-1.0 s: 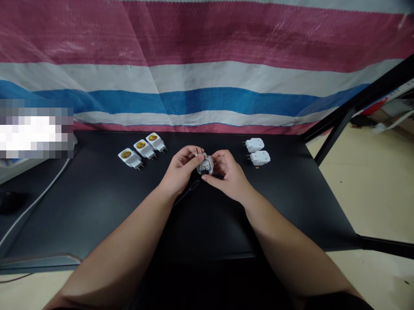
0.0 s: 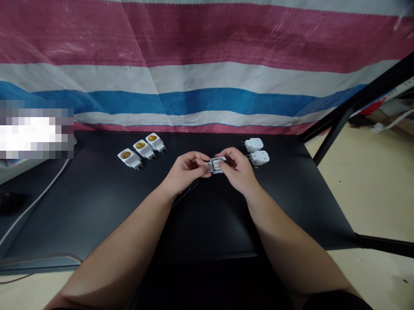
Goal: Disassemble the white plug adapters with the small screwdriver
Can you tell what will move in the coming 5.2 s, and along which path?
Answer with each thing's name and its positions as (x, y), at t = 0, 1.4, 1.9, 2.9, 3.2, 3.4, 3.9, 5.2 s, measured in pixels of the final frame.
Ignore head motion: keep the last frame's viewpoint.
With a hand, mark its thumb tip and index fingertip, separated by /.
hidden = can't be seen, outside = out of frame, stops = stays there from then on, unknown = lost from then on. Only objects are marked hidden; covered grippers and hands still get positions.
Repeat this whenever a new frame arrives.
white plug adapter body: (216, 164) (208, 160) (206, 158) (205, 162) (204, 162) (205, 162) (199, 159) (208, 164)
left hand: (213, 168)/(210, 161) (211, 166)/(206, 151) (211, 166)/(206, 151) (214, 171)/(209, 155) (214, 174)/(209, 157) (213, 174)/(209, 157) (207, 162)/(200, 151) (215, 172)/(213, 158)
right hand: (216, 162)/(218, 159) (214, 166)/(216, 162) (212, 166)/(217, 161) (215, 165)/(212, 165) (213, 165)/(211, 165) (214, 166)/(213, 167) (215, 177)/(213, 178) (211, 166)/(218, 166)

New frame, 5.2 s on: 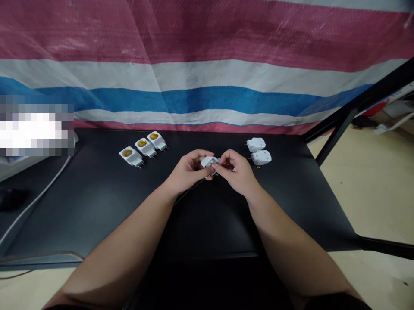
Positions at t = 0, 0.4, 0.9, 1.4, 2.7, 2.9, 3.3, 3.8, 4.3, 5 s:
white plug adapter body: (209, 164) (206, 160) (207, 161) (207, 162) (210, 166) (211, 168) (207, 162) (201, 159) (203, 160) (206, 166)
white plug adapter cover: (228, 170) (228, 170) (228, 170) (228, 170) (228, 170) (228, 170) (228, 170) (218, 162) (221, 155) (208, 163)
left hand: (217, 171)/(214, 157) (212, 163)/(207, 151) (214, 168)/(210, 154) (216, 170)/(211, 155) (215, 173)/(214, 157) (215, 174)/(215, 159) (211, 173)/(209, 157) (204, 168)/(201, 156) (206, 170)/(203, 157) (210, 174)/(208, 161)
right hand: (212, 165)/(219, 166) (212, 166)/(220, 162) (215, 163)/(216, 158) (215, 163)/(214, 157) (215, 162)/(220, 162) (216, 164)/(221, 163) (219, 160)/(218, 156) (223, 168)/(216, 160) (220, 162)/(218, 157) (212, 171)/(208, 166)

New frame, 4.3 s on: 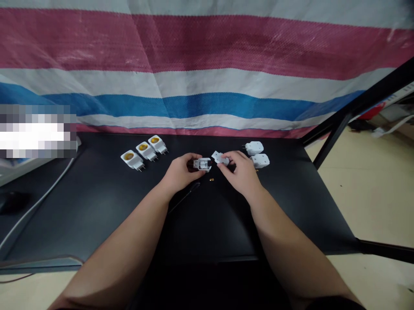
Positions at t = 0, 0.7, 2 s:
white plug adapter body: (202, 164) (206, 169) (263, 177)
white plug adapter cover: (221, 158) (207, 167) (266, 175)
left hand: (205, 173)/(203, 160) (209, 177)/(208, 164) (212, 180)/(213, 174)
right hand: (219, 165)/(218, 160) (211, 174)/(207, 169) (269, 181)/(264, 175)

